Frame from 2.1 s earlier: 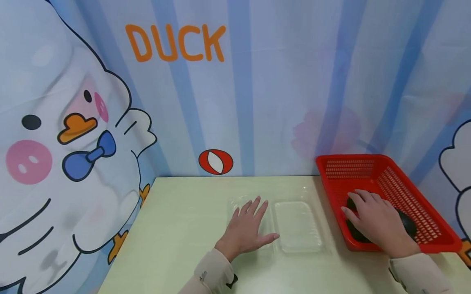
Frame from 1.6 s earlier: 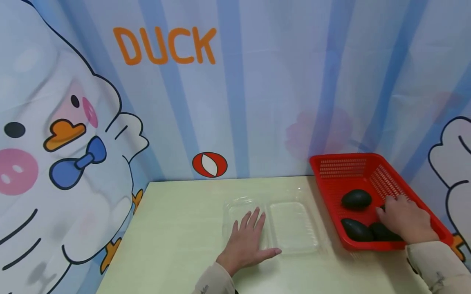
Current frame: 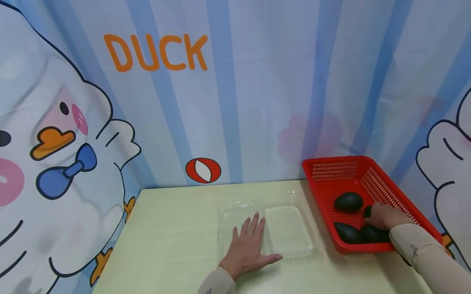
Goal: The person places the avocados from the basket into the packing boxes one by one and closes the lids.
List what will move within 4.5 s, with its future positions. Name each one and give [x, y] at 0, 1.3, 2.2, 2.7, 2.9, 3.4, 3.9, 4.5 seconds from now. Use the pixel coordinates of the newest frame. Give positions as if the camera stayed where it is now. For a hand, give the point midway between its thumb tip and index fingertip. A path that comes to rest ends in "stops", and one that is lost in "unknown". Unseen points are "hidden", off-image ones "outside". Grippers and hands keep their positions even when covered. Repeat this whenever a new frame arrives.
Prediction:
dark green avocado: [370, 212] [366, 207] [350, 198] [334, 194] [327, 196] [314, 200] [298, 207] [285, 218]
right hand: [360, 215] [354, 205] [339, 195] [325, 194] [319, 194] [306, 200] [293, 205] [281, 214]

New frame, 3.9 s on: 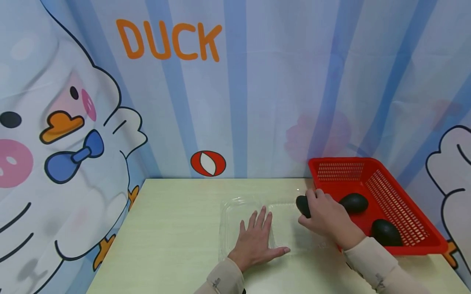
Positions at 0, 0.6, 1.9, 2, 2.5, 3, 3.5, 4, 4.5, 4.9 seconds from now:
dark green avocado: [304, 206] [290, 216] [280, 227] [280, 227] [282, 233] [283, 235] stops
right hand: [298, 203] [286, 212] [277, 221] [277, 222] [278, 222] [281, 219] [288, 214] [303, 204] [318, 202] [327, 205]

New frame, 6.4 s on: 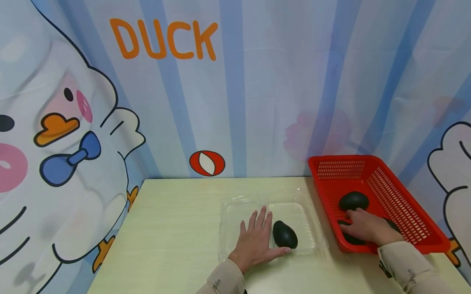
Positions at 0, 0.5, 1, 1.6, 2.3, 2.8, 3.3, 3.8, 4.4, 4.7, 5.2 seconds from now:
dark green avocado: [351, 234] [347, 229] [346, 230] [346, 229] [346, 226] [346, 222] [347, 216] [345, 210] [334, 208] [322, 211] [307, 213]
right hand: [333, 215] [332, 225] [336, 226] [336, 228] [335, 223] [336, 220] [336, 212] [335, 207] [325, 205] [315, 208] [301, 210]

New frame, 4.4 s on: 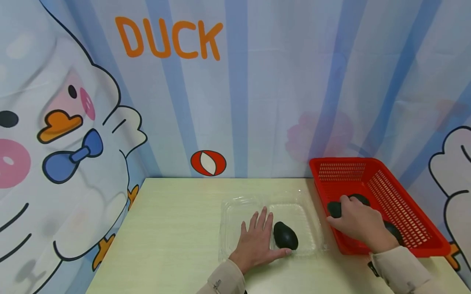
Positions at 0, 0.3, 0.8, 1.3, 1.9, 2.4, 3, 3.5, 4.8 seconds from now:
dark green avocado: [336, 210] [324, 212] [309, 214] [304, 215] [300, 218] [298, 219] [298, 221] [296, 222] [298, 228]
right hand: [326, 207] [316, 210] [302, 211] [297, 211] [294, 214] [293, 214] [293, 215] [290, 216] [292, 219]

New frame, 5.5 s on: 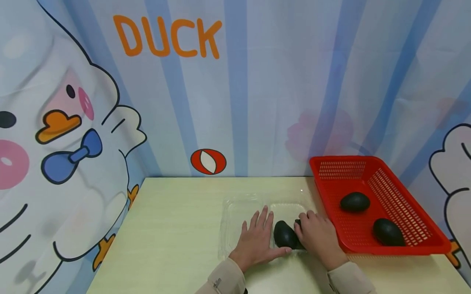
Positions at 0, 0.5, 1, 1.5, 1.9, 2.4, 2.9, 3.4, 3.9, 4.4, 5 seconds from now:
dark green avocado: [389, 233] [389, 233] [389, 233] [389, 233] [389, 233] [389, 233] [389, 233] [389, 233] [380, 228] stops
right hand: [293, 217] [294, 214] [300, 210] [306, 204] [314, 203] [337, 203] [360, 210] [363, 220] [364, 226] stops

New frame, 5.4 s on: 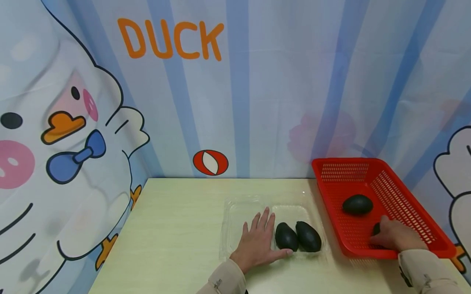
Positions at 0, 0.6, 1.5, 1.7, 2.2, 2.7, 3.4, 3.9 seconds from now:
dark green avocado: [379, 230] [376, 226] [369, 217] [365, 214] [348, 208] [324, 207] [291, 204] [283, 204]
right hand: [363, 231] [362, 227] [356, 216] [353, 213] [338, 206] [317, 205] [289, 199] [282, 199]

